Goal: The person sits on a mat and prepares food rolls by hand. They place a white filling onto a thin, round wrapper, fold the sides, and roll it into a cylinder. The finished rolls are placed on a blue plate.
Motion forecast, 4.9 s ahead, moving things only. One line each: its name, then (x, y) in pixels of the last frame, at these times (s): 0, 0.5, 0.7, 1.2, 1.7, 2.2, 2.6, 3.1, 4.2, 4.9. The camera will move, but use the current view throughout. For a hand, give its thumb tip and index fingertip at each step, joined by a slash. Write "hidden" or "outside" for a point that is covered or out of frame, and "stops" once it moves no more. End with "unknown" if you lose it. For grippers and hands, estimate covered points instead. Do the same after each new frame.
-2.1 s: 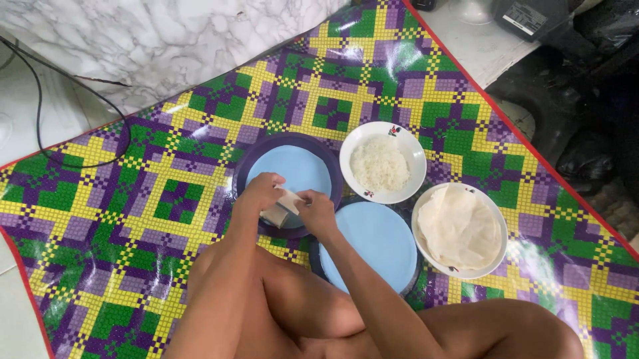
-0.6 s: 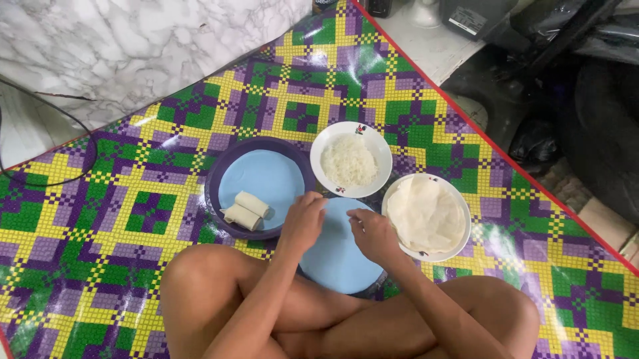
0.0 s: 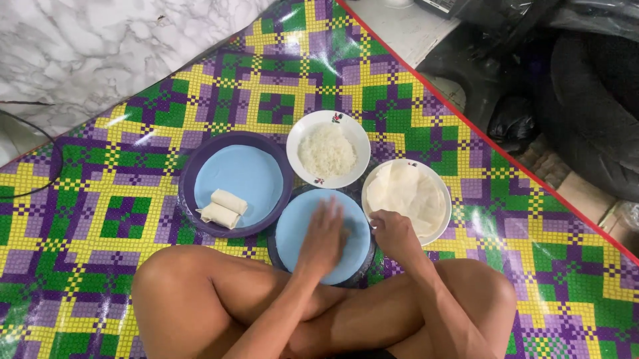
thin round wrapper: (404, 199) (404, 199) (404, 199) (404, 199) (406, 191) (397, 188) (335, 226) (324, 229) stops
left hand: (346, 233)/(341, 209) (346, 242)/(329, 216) (356, 252)/(359, 234) (362, 217)/(364, 213) (347, 196)/(351, 191) (354, 179)/(353, 181) (305, 215)/(302, 201) (324, 256)/(313, 208) (284, 214)/(279, 192) (289, 215)/(283, 195)
right hand: (378, 224)/(369, 217) (375, 220)/(364, 217) (373, 218)/(360, 213) (401, 209)/(404, 200) (387, 207)/(386, 209) (376, 204)/(371, 203) (367, 211)/(366, 202) (330, 226)/(328, 207) (294, 251)/(289, 218) (307, 232)/(310, 200)

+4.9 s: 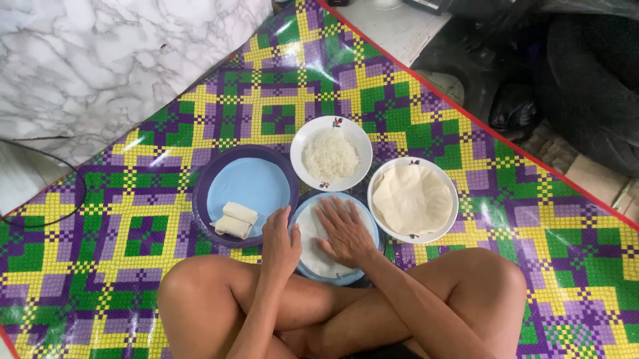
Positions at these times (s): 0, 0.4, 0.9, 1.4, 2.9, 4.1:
left hand: (296, 225)/(289, 206) (360, 229)/(335, 206) (372, 225)/(353, 197) (354, 227)/(327, 203) (308, 214)/(290, 203) (328, 197)/(319, 186)
right hand: (315, 240)/(316, 208) (381, 201)/(371, 182) (387, 203)/(378, 184) (379, 207)/(370, 190) (372, 203)/(365, 193) (371, 200)/(364, 193)

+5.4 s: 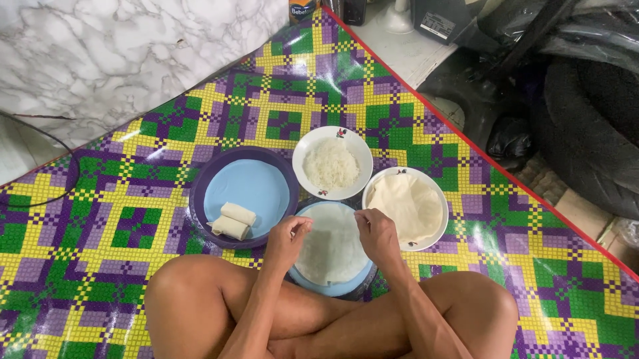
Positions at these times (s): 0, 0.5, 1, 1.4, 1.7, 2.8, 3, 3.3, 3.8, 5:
left hand: (308, 222)/(312, 223) (311, 218)/(312, 227) (300, 212)/(302, 213) (300, 218)/(296, 216) (297, 230)/(287, 220) (289, 257)/(299, 252) (290, 243)/(298, 237) (290, 237)/(293, 230) (293, 238)/(295, 232) (314, 238)/(312, 227)
right hand: (360, 217)/(355, 216) (360, 215)/(356, 223) (354, 216)/(356, 223) (359, 213)/(359, 221) (368, 215)/(371, 225) (364, 242)/(360, 240) (359, 229)/(358, 222) (308, 256)/(305, 224) (303, 262)/(299, 228) (334, 230)/(327, 211)

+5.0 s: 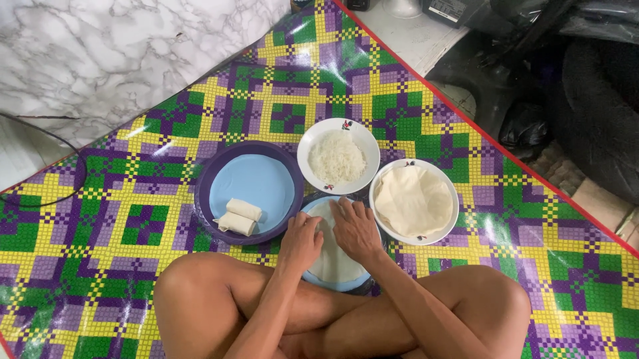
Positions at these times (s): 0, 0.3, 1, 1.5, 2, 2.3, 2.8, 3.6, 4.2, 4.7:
left hand: (320, 233)/(318, 221) (321, 232)/(319, 220) (361, 233)/(346, 207) (346, 230)/(329, 208) (314, 223)/(309, 202) (319, 231)/(317, 223) (328, 224)/(331, 238) (363, 241)/(349, 208) (350, 227)/(343, 202) (293, 208)/(288, 191)
right hand: (341, 225)/(333, 205) (357, 208)/(348, 193) (381, 204)/(373, 195) (372, 208)/(363, 203) (344, 223)/(348, 224) (341, 224)/(348, 223) (343, 219)/(339, 252) (373, 205)/(368, 215) (374, 204)/(368, 206) (308, 259)/(303, 229)

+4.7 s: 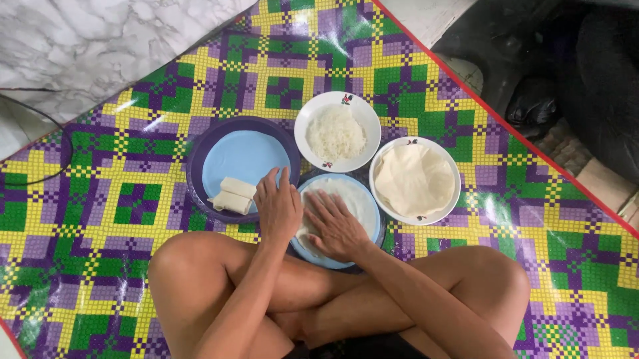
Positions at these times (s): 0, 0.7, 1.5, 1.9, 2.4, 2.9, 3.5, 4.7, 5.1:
thin round wrapper: (337, 218) (331, 219) (330, 218) (330, 220) (335, 219) (335, 215) (326, 205) (333, 213) (337, 215)
left hand: (291, 187)/(286, 169) (319, 208)/(314, 185) (319, 206)/(315, 185) (319, 208)/(315, 186) (318, 214)/(296, 187) (307, 195)/(302, 187) (301, 193)/(292, 183) (299, 215)/(284, 190) (312, 179)/(310, 195)
right hand: (306, 239)/(302, 208) (323, 211)/(328, 184) (329, 208)/(331, 184) (330, 210)/(327, 186) (368, 203)/(370, 184) (371, 201)/(369, 191) (364, 201)/(367, 188) (320, 228)/(317, 201) (345, 187)/(345, 170)

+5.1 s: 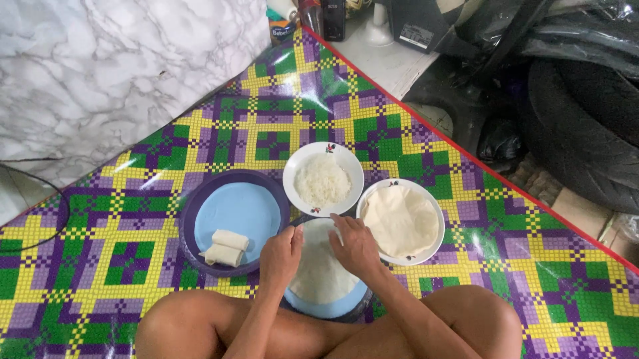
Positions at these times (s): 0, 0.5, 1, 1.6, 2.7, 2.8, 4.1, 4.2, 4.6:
left hand: (299, 228)/(298, 243) (319, 204)/(321, 197) (316, 200)/(319, 191) (316, 202)/(316, 189) (314, 189)/(315, 188) (312, 189)/(315, 186) (313, 194)/(317, 190) (313, 194)/(317, 189) (320, 193)/(320, 186)
right hand: (331, 233)/(330, 216) (340, 198)/(342, 189) (330, 195)/(328, 195) (335, 197)/(341, 185) (338, 202)/(335, 199) (337, 196)/(333, 191) (330, 190)/(327, 190) (332, 193)/(329, 190) (327, 195)/(323, 190)

